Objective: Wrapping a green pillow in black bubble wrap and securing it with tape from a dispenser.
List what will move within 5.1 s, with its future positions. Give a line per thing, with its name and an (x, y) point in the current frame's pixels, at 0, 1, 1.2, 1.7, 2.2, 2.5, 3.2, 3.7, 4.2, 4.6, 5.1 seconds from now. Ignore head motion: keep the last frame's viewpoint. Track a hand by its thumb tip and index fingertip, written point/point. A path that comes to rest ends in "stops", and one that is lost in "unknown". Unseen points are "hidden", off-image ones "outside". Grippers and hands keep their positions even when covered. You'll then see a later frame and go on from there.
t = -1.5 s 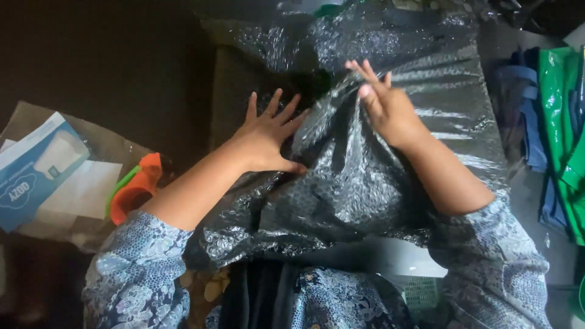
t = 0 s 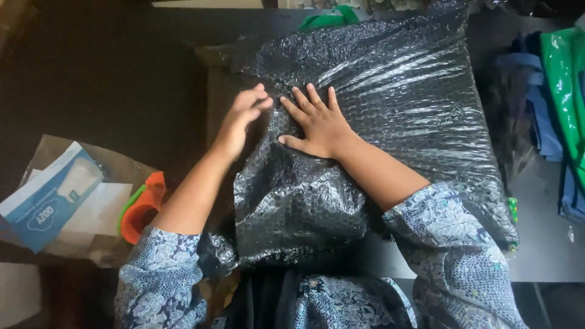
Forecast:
black bubble wrap around green pillow: (352, 142) (343, 149) (331, 141) (333, 140) (338, 143) (340, 143) (349, 154) (347, 155) (352, 192) stops
orange tape dispenser: (144, 208) (144, 208) (144, 208) (144, 208) (144, 208) (144, 208) (150, 210) (99, 209) (316, 279) (362, 284) (366, 285)
left hand: (257, 111)/(263, 93) (300, 116)/(278, 81) (300, 115)/(278, 80) (306, 115)/(281, 79) (305, 124)/(284, 89) (300, 107)/(286, 81) (178, 254)/(141, 218) (109, 243)/(90, 235) outside/(299, 283) outside/(357, 270) (378, 326)/(364, 266)
right hand: (280, 141)/(282, 98) (330, 138)/(336, 96) (509, 171)/(513, 131) (443, 211)/(485, 188) (442, 207)/(488, 193) (446, 205)/(489, 192) (460, 217)/(497, 207) (458, 238)/(505, 230) (464, 288)/(499, 278) (405, 305)/(440, 277) (407, 293)/(414, 292)

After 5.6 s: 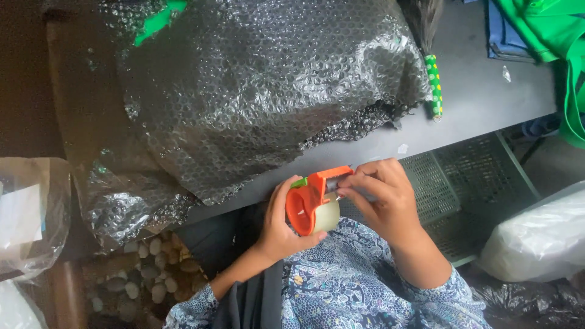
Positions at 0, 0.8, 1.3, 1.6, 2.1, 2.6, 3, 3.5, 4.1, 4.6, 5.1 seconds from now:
orange tape dispenser: (314, 202) (307, 193) (332, 219) (332, 212) (337, 222) (337, 214) (334, 223) (334, 226) (314, 230) outside (26, 193)
strip of clear tape: hidden hidden hidden hidden hidden (385, 227) (392, 196) (370, 210) (377, 214) (395, 153) outside
left hand: (324, 234)/(295, 178) (310, 219)/(297, 192) (330, 236)/(329, 232) (336, 231)/(335, 226) (341, 257)/(316, 246) (341, 247)/(320, 235) (333, 256)/(317, 243) (329, 267)/(313, 247) (307, 270)/(287, 249) (68, 245)/(16, 245) (73, 198)/(45, 200)
right hand: (340, 186)/(342, 183) (331, 187)/(328, 190) (357, 220)/(357, 221) (344, 239)/(347, 237) (364, 224)/(380, 228) (398, 238)/(413, 240) (402, 185)/(414, 186) (361, 197)/(374, 197) (388, 202)/(403, 205) (388, 177)/(393, 170) (241, 34)/outside

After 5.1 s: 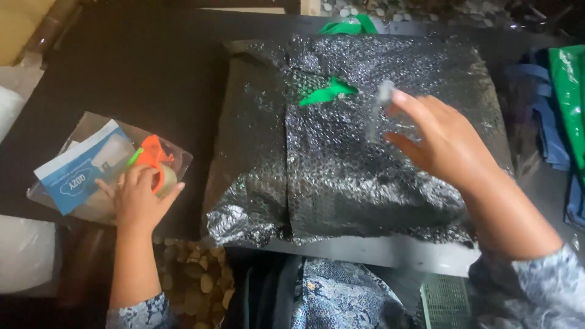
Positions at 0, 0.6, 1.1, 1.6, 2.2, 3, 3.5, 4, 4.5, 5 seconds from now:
black bubble wrap around green pillow: (352, 142) (353, 126) (345, 124) (350, 130) (355, 132) (359, 128) (363, 127) (359, 131) (355, 130) (354, 130)
strip of clear tape: (379, 110) (365, 38) (356, 30) (348, 21) (351, 9) (316, 30) (315, 33) (314, 35) (315, 57) (304, 59)
left hand: (180, 185)/(159, 177) (281, 163)/(281, 120) (274, 147)/(287, 130) (268, 96)/(285, 95) (290, 119)/(303, 99) (281, 99)/(276, 82) (244, 56)/(249, 42) (280, 106)/(284, 85) (276, 110)/(283, 80) (276, 110)/(284, 80)
right hand: (394, 139)/(394, 95) (352, 122)/(369, 38) (327, 113)/(358, 30) (320, 111)/(354, 33) (321, 81)/(361, 13) (301, 91)/(331, 28) (303, 96)/(330, 32) (304, 95)/(327, 34) (317, 55)/(325, 44) (313, 74)/(322, 75)

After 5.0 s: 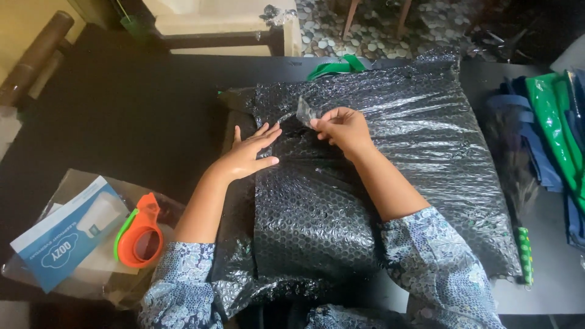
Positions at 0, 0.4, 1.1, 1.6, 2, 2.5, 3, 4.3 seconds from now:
black bubble wrap around green pillow: (361, 178) (359, 179) (357, 175) (360, 174) (360, 177) (362, 177) (361, 177) (333, 129)
strip of clear tape: (305, 111) (296, 133) (287, 138) (290, 132) (290, 132) (290, 132) (290, 132) hidden
left hand: (278, 160)/(283, 129) (278, 160)/(283, 129) (278, 162)/(283, 129) (279, 163)/(279, 125) (280, 163)/(279, 123) (281, 162)/(281, 126) (281, 159)/(279, 129) (308, 205)/(305, 188)
right hand: (313, 123)/(322, 123) (307, 136)/(316, 132) (296, 141)/(296, 139) (272, 185)/(279, 142) (273, 185)/(286, 138) (274, 182)/(297, 133) (278, 175)/(298, 136) (379, 205)/(386, 183)

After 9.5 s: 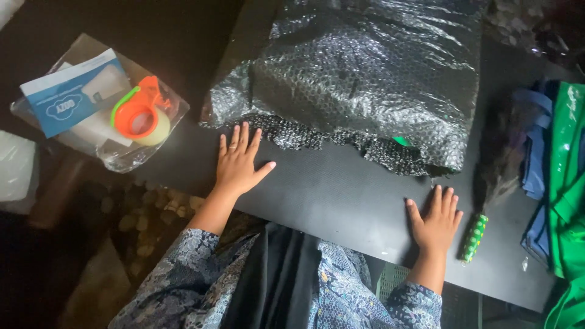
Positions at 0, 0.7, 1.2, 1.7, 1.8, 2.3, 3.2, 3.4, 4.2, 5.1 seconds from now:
orange tape dispenser: (141, 112) (136, 108) (291, 169) (342, 194) (342, 195) (342, 198) (337, 193) (336, 193) (340, 200) (343, 199)
feather duster with green handle: (495, 178) (506, 157) (516, 165) stops
strip of clear tape: hidden hidden hidden hidden hidden hidden hidden hidden (390, 187) (373, 186)
left hand: (274, 164)/(258, 130) (157, 120)/(101, 96) (295, 213)/(290, 168) (342, 229)/(341, 170) (341, 229)/(340, 169) (337, 232)/(339, 174) (334, 226)/(340, 201) (338, 238)/(344, 200) (334, 236)/(340, 206) (335, 232)/(335, 206)
right hand: (409, 200)/(439, 188) (507, 213)/(526, 216) (431, 207)/(438, 205) (438, 207)/(444, 204) (418, 201)/(432, 193) (356, 192)/(376, 181) (360, 206)/(361, 214) (351, 215)/(357, 221) (403, 192)/(404, 191) (371, 175)/(378, 179)

